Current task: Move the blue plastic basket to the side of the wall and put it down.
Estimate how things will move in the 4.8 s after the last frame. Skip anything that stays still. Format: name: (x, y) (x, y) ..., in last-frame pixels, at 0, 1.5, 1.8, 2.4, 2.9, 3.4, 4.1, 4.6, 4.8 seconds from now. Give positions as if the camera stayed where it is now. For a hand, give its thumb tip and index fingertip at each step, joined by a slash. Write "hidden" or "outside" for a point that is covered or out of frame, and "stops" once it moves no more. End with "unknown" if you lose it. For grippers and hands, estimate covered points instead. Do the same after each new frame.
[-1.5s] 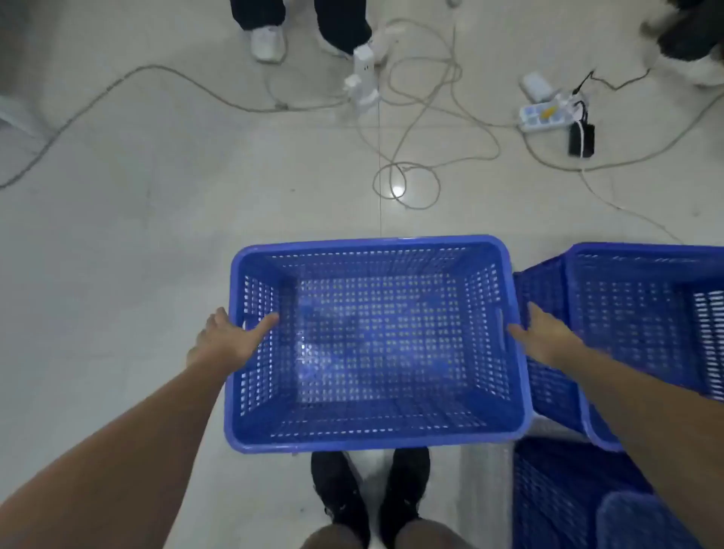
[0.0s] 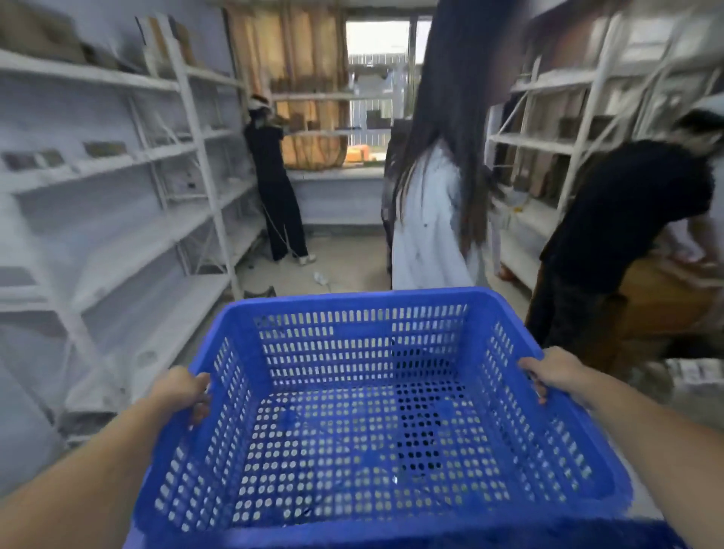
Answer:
blue plastic basket: (373, 419) (63, 416) outside outside outside outside outside outside outside
left hand: (201, 383)/(197, 400) outside outside outside outside outside outside outside outside
right hand: (524, 365)/(540, 385) (251, 286)/(267, 292) (177, 295)/(181, 300) outside/(7, 323) outside outside outside outside outside

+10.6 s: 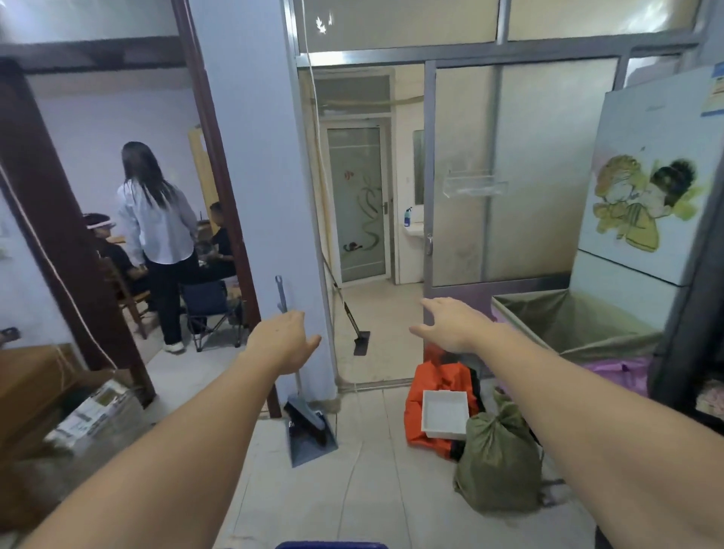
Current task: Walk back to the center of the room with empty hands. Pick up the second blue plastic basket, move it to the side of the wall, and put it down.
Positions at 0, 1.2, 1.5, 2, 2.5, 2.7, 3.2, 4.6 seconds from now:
blue plastic basket: (330, 544) (330, 544) (330, 544) outside outside outside outside hidden
left hand: (320, 333)/(299, 316) outside outside outside outside outside outside unknown
right hand: (411, 325)/(422, 297) (234, 432)/(225, 415) (276, 497)/(267, 486) outside/(309, 534) outside/(328, 547) (307, 525)/(318, 523) (221, 402)/(247, 404) unknown

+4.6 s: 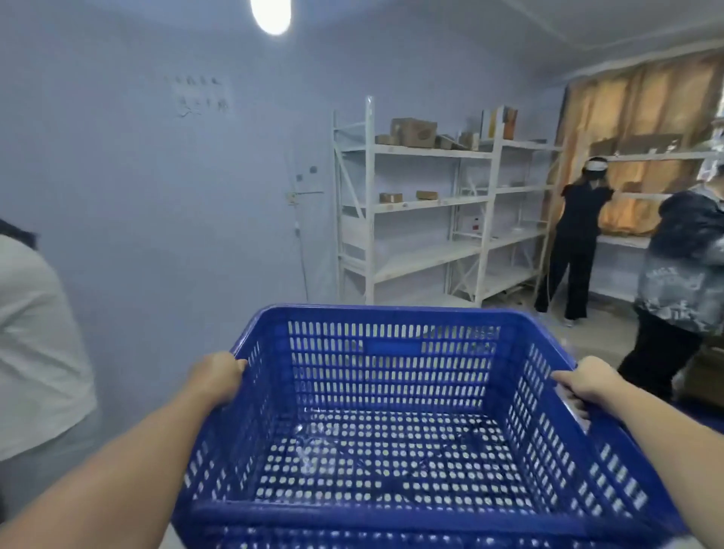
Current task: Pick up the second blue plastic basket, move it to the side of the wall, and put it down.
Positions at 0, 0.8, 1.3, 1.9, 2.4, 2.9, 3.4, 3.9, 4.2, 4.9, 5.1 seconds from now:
blue plastic basket: (402, 430) (288, 310) (277, 283) (253, 276) (254, 305) (250, 336) (250, 334) (249, 333) (250, 333) (249, 332) (248, 326)
left hand: (239, 364)/(228, 374) (181, 324)/(174, 337) (185, 305)/(183, 312) (184, 302)/(184, 313) (196, 332)/(196, 341) (198, 360)/(196, 368) (197, 360)/(195, 368) (197, 358)/(195, 367) (198, 359)/(198, 367) (197, 358)/(194, 367) (204, 358)/(186, 362)
right hand: (562, 385)/(578, 398) (367, 297)/(372, 303) (330, 280)/(335, 285) (300, 278)/(304, 281) (295, 303)/(299, 307) (291, 328)/(295, 331) (289, 326)/(294, 329) (288, 326)/(293, 330) (288, 326)/(294, 331) (288, 326)/(293, 331) (284, 325)/(293, 322)

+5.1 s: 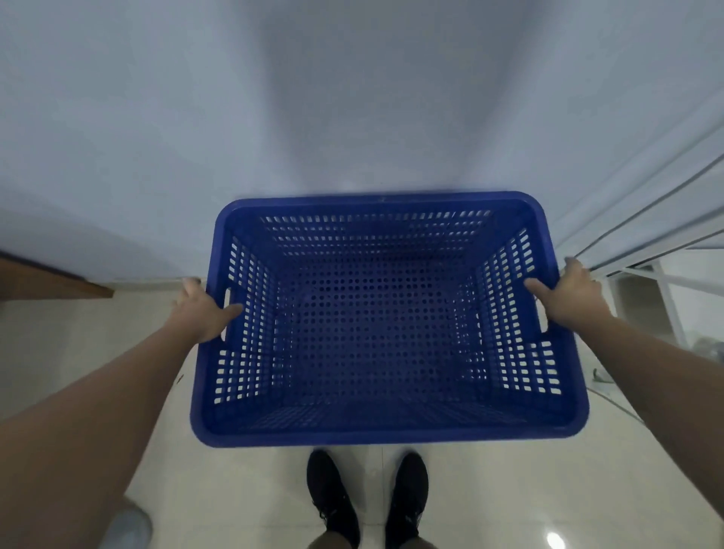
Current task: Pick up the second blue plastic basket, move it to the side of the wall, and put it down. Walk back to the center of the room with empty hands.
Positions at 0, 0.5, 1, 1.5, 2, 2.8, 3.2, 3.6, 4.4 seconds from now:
left hand: (240, 303)/(199, 288) outside unknown
right hand: (525, 280)/(562, 271) outside unknown

